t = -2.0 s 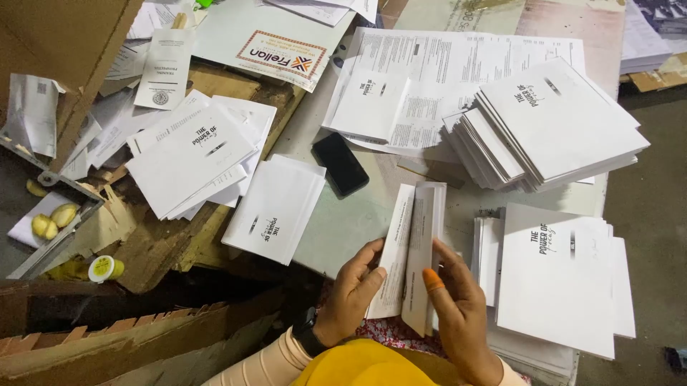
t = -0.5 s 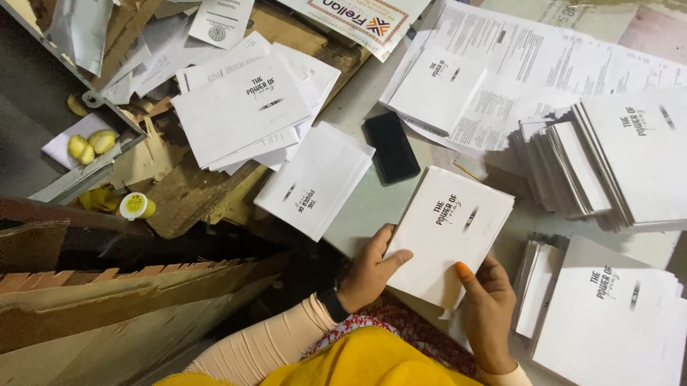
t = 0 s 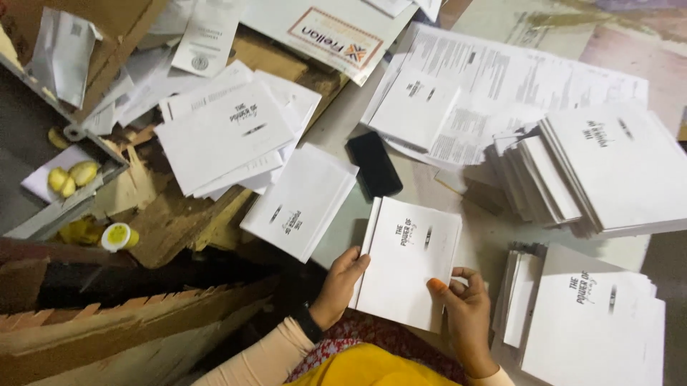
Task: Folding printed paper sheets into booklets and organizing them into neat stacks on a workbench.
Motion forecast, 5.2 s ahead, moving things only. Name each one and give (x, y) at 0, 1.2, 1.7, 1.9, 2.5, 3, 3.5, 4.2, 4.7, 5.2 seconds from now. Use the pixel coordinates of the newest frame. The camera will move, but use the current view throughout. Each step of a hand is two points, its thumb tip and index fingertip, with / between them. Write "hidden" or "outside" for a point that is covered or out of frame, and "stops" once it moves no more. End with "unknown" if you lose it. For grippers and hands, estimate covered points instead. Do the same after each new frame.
folded white title sheet: (410, 263) (439, 259) (438, 255) (435, 255) (430, 255) (381, 255) (364, 251) (362, 248) (342, 223) (449, 264)
stack of printed booklet pages: (399, 264) (356, 250) (356, 250) (356, 250) (356, 250) (354, 250) (357, 256) (359, 253) (379, 256) (357, 250)
left hand: (367, 255)/(375, 258) (400, 310)/(407, 286) (398, 290)/(405, 274) (400, 301)/(397, 291) (400, 291)/(401, 294) (346, 289)/(347, 294) (326, 285)/(339, 279) (342, 295)/(334, 292) (327, 274)/(324, 256) (405, 311)/(421, 280)
right hand: (433, 281)/(451, 275) (459, 279)/(477, 267) (471, 290)/(474, 274) (464, 293)/(476, 273) (466, 283)/(470, 262) (407, 280)/(417, 248) (392, 276)/(398, 244) (399, 289)/(397, 273) (408, 288)/(413, 276) (503, 297)/(459, 261)

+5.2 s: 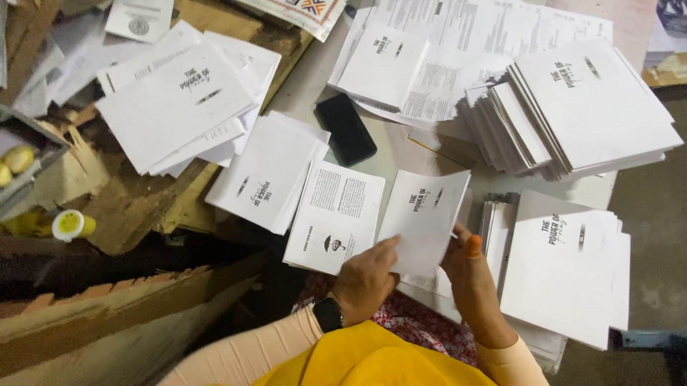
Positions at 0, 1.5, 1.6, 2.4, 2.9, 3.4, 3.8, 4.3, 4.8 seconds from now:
left hand: (386, 272)/(399, 240) (399, 271)/(413, 248) (399, 270)/(413, 250) (404, 286)/(420, 275) (414, 255)/(418, 242) (406, 246)/(415, 231) (414, 238)/(419, 226) (375, 260)/(408, 234) (387, 268)/(415, 257)
right hand: (478, 244)/(435, 216) (431, 246)/(477, 196) (431, 248)/(475, 197) (427, 247)/(465, 200) (423, 251)/(462, 204) (428, 255)/(471, 208) (434, 253)/(471, 195) (438, 250)/(454, 203) (441, 249)/(452, 204)

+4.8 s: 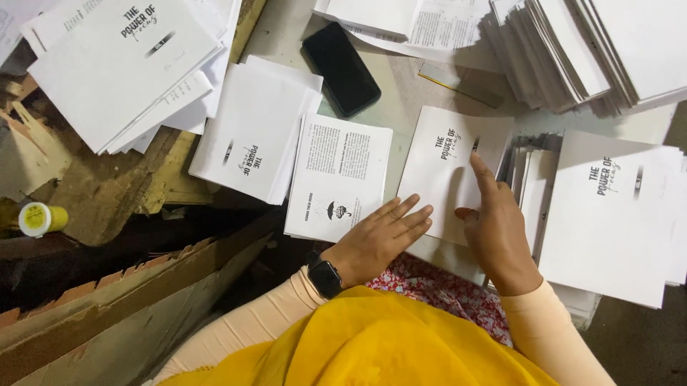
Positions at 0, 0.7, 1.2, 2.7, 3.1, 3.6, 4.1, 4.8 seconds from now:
left hand: (400, 235)/(432, 222) (418, 247)/(443, 226) (428, 252)/(441, 221) (413, 250)/(421, 242) (413, 249)/(417, 242) (414, 249)/(420, 241) (414, 246)/(423, 236) (411, 232)/(437, 219)
right hand: (462, 210)/(476, 157) (462, 209)/(472, 160) (460, 209)/(467, 164) (426, 199)/(414, 171) (423, 193)/(406, 165) (422, 192)/(402, 163) (448, 204)/(418, 158) (454, 268)/(454, 269)

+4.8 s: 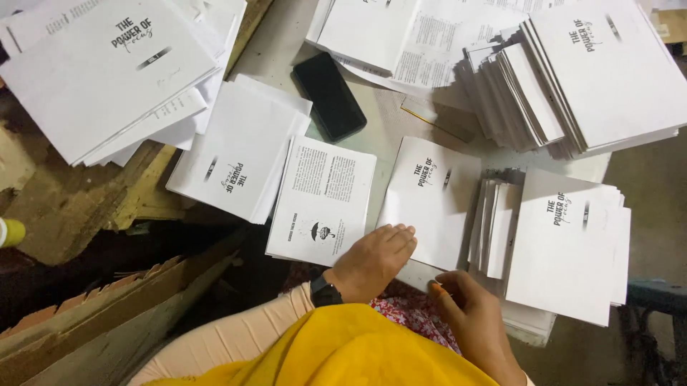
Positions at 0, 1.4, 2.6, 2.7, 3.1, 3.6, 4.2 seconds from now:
left hand: (392, 254)/(417, 241) (402, 249)/(418, 240) (409, 256)/(411, 219) (407, 254)/(410, 213) (402, 245)/(414, 219) (404, 251)/(417, 239) (402, 268)/(405, 264)
right hand: (434, 289)/(433, 290) (438, 264)/(459, 235) (427, 227)/(428, 223) (426, 228)/(427, 223) (428, 228)/(429, 222) (429, 227)/(431, 222) (407, 235)/(396, 201)

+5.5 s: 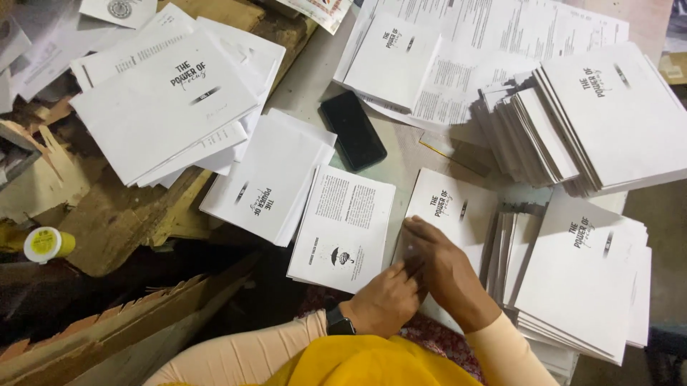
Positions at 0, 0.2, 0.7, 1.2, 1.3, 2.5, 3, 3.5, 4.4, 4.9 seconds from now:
folded white title sheet: (449, 227) (450, 231) (447, 240) (447, 240) (445, 244) (444, 237) (434, 239) (428, 239) (446, 236) (454, 238)
flat metal strip: (455, 154) (455, 154) (455, 154) (455, 154) (455, 154) (419, 254) (433, 195) (437, 202) (393, 312) (446, 319)
left hand: (414, 302)/(418, 295) (400, 290)/(405, 301) (395, 208)/(409, 211) (392, 206)/(415, 199) (383, 217)/(412, 207) (390, 309)/(405, 287) (393, 315)/(409, 285) (391, 250)/(404, 243) (408, 239)/(421, 195) (411, 258)/(428, 220)
right hand: (416, 246)/(402, 230) (418, 245)/(401, 233) (419, 288)/(394, 259) (395, 316)/(378, 291) (428, 309)/(390, 290) (414, 263)/(409, 255) (433, 199)/(432, 200) (435, 204)/(436, 193) (407, 318)/(394, 307) (455, 349)/(455, 326)

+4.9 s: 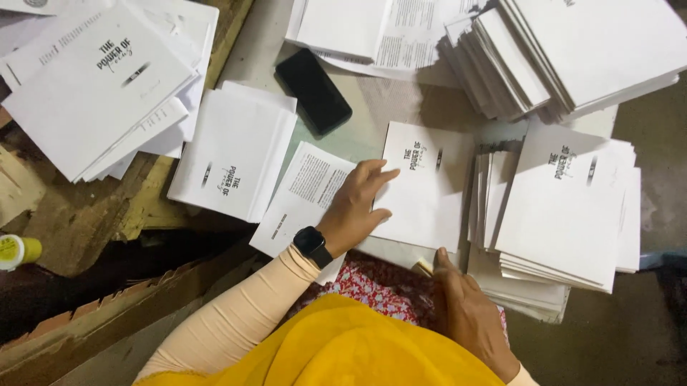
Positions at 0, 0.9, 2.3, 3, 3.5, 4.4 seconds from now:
folded white title sheet: (425, 187) (424, 187) (414, 195) (399, 206) (366, 233) (388, 221)
stack of printed booklet pages: (306, 209) (322, 216) (317, 225) (307, 226) (363, 226) (398, 199)
flat metal strip: (427, 269) (409, 206) (383, 76) stops
left hand: (386, 214)/(396, 172) (301, 228)/(299, 199) (290, 246)/(292, 236) (290, 266)/(277, 224) (330, 267)/(336, 235) (353, 254)/(355, 218)
right hand: (438, 297)/(436, 275) (404, 195)/(412, 166) (387, 218)/(410, 177) (428, 256)/(414, 223) (364, 283)/(357, 235) (412, 243)/(406, 208)

